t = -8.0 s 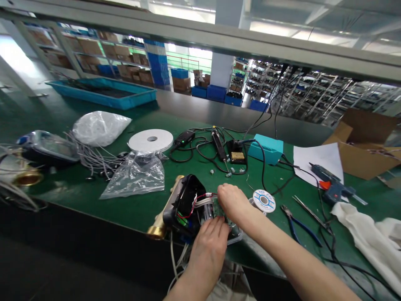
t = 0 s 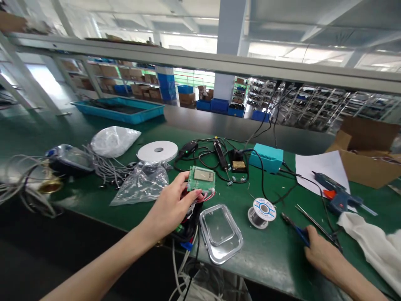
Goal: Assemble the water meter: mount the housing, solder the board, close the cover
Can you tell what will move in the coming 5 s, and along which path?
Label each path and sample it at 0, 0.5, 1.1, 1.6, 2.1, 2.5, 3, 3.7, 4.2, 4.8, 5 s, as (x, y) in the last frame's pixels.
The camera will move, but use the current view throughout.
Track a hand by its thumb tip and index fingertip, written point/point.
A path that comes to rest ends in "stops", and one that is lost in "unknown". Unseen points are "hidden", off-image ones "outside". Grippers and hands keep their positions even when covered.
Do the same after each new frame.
green circuit board with LCD: (202, 179) (206, 181) (209, 184) (211, 184) (209, 182) (207, 183) (200, 178) (201, 180) (195, 176) (185, 184) (184, 188)
blue-handled cutting pliers: (298, 231) (241, 221) (231, 214) (229, 215) (226, 215) (224, 215) (233, 218) (217, 222) (209, 222) (219, 221) (216, 219)
left hand: (201, 189)/(200, 178) (205, 192)/(205, 181) (207, 195)/(210, 183) (207, 193)/(212, 183) (207, 188)/(209, 182) (209, 188)/(206, 185) (201, 184)/(197, 181) (204, 183)/(200, 186) (196, 178)/(191, 183) (195, 195)/(198, 189) (198, 200)/(197, 189)
right hand: (311, 246)/(304, 235) (249, 237)/(243, 211) (240, 228)/(230, 201) (240, 225)/(229, 204) (234, 221)/(226, 204) (230, 222)/(224, 206) (236, 226)/(231, 209) (226, 232)/(215, 211) (220, 233)/(208, 212) (224, 236)/(218, 212) (220, 232)/(216, 208)

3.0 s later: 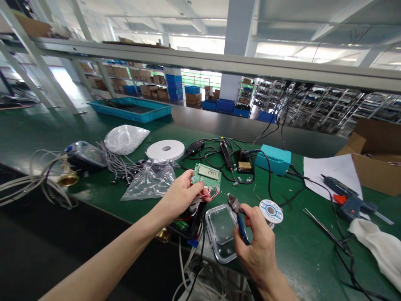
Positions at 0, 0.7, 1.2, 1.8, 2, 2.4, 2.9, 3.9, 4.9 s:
green circuit board with LCD: (207, 176) (208, 178) (203, 174) (193, 182) (192, 186) (192, 188) (193, 189) (192, 188) (186, 176)
blue-handled cutting pliers: (239, 217) (223, 221) (214, 220) (225, 220) (222, 217) (218, 216) (217, 215) (217, 214) (300, 249)
left hand: (208, 182)/(204, 179) (211, 181)/(207, 184) (203, 176)/(198, 181) (203, 193)/(205, 187) (205, 198)/(204, 187) (204, 200)/(202, 190) (202, 200)/(203, 193) (201, 199)/(205, 192) (197, 187)/(193, 175)
right hand: (242, 226)/(238, 209) (231, 232)/(221, 210) (226, 232)/(214, 210) (230, 235)/(224, 211) (226, 230)/(222, 206) (220, 228)/(221, 204) (217, 224)/(221, 202) (216, 217)/(204, 222) (298, 258)/(305, 244)

